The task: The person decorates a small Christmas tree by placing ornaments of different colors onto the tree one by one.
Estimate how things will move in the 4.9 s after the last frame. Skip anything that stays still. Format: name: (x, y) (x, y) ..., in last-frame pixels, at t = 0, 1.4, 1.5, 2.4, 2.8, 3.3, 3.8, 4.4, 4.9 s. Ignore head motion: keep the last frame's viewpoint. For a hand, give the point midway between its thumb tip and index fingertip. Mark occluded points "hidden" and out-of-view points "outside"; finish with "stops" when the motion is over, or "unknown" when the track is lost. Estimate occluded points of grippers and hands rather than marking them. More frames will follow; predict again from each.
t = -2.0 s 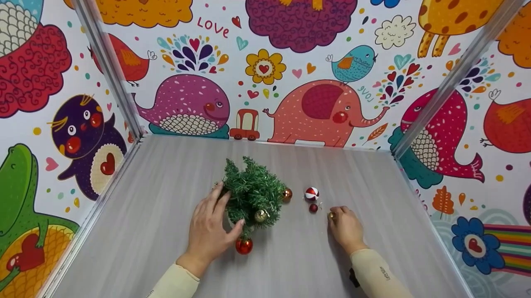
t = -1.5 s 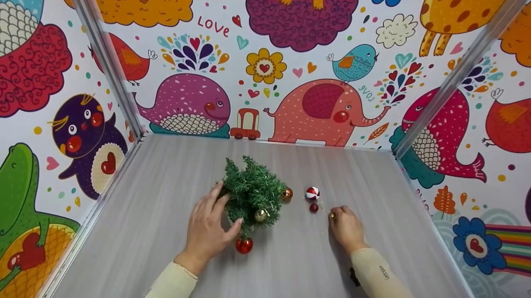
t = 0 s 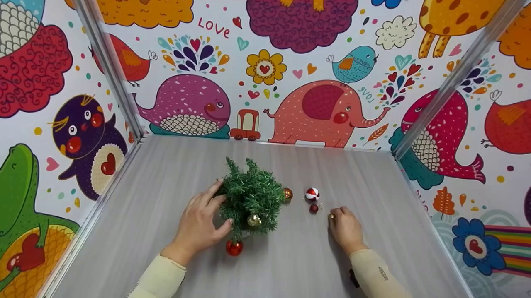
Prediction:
small gold ball ornament: (331, 217) (331, 217) (331, 217) (331, 216) (331, 216) (327, 213) (309, 213) (295, 217) (287, 222)
left hand: (229, 212) (222, 211) (222, 210) (218, 207) (218, 207) (219, 208) (219, 209) (219, 210) (232, 216)
right hand: (332, 218) (331, 219) (332, 219) (332, 219) (331, 219) (327, 217) (309, 216) (295, 221) (288, 226)

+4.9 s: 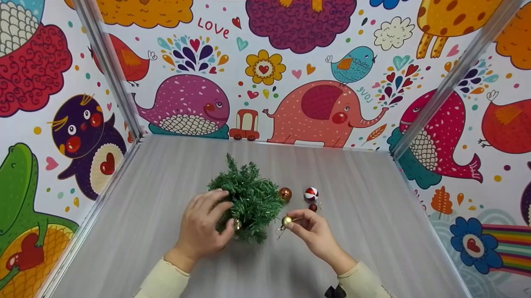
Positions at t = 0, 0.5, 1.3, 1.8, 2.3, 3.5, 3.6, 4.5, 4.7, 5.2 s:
small gold ball ornament: (286, 221) (276, 226) (271, 237) (264, 242) (260, 242) stops
left hand: (231, 215) (265, 239) (259, 239) (257, 238) (255, 239) (249, 230) (249, 229) (249, 235) stops
right hand: (287, 225) (278, 230) (274, 238) (265, 243) (261, 243) (265, 231) (265, 231) (263, 237) stops

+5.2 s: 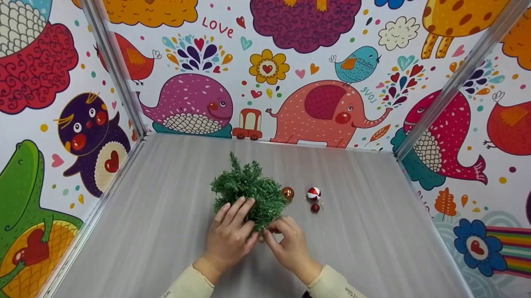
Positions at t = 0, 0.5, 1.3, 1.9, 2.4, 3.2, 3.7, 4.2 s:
left hand: (252, 232) (251, 232) (253, 231) (251, 233) (254, 230) (256, 219) stops
right hand: (265, 234) (266, 233) (265, 234) (265, 235) (265, 235) (296, 237) (317, 227) (319, 215)

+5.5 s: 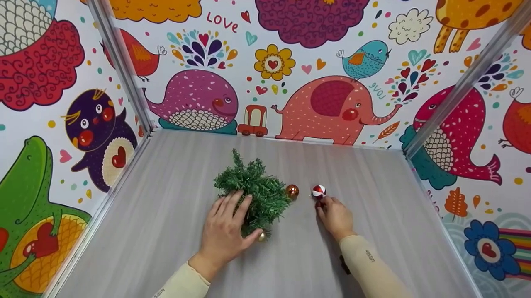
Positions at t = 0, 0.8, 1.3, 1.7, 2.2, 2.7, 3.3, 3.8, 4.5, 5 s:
small gold ball ornament: (262, 237) (250, 240) (245, 242) (242, 242) (243, 243) (243, 243) (243, 243) (243, 243) (243, 243) hidden
small dark red ball ornament: (320, 204) (320, 203) (320, 203) (320, 204) (319, 206) (314, 209) (298, 218) (288, 225) (279, 233) (274, 236)
left hand: (256, 217) (246, 219) (241, 219) (240, 220) (240, 220) (240, 220) (241, 220) (242, 220) (243, 221) (262, 228)
right hand: (321, 210) (321, 210) (321, 209) (321, 210) (321, 211) (315, 214) (301, 224) (291, 230) (282, 237) (277, 239)

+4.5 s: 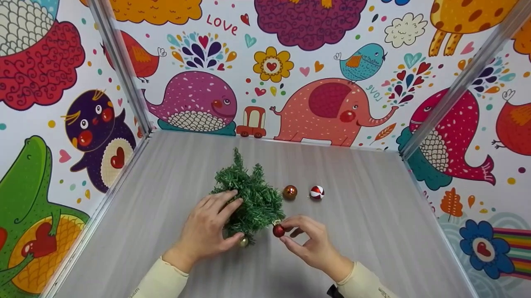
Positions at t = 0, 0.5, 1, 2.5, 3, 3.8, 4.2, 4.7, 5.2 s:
small dark red ball ornament: (279, 231) (273, 234) (275, 235) (270, 239) (265, 233) (267, 239) stops
left hand: (243, 221) (261, 227) (265, 227) (258, 232) (258, 232) (262, 237) (260, 238) (268, 240) (266, 238)
right hand: (281, 236) (276, 238) (278, 239) (274, 237) (268, 236) (266, 238) (270, 239) (271, 238) (273, 237)

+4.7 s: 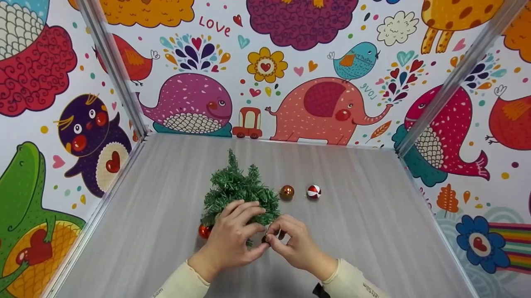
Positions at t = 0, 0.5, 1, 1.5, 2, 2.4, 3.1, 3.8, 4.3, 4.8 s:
left hand: (264, 240) (263, 239) (252, 234) (252, 229) (253, 225) (250, 229) (254, 230) (252, 219) (252, 215) (251, 212)
right hand: (268, 239) (270, 237) (266, 231) (265, 225) (265, 225) (264, 230) (265, 229) (279, 227) (291, 231) (266, 230)

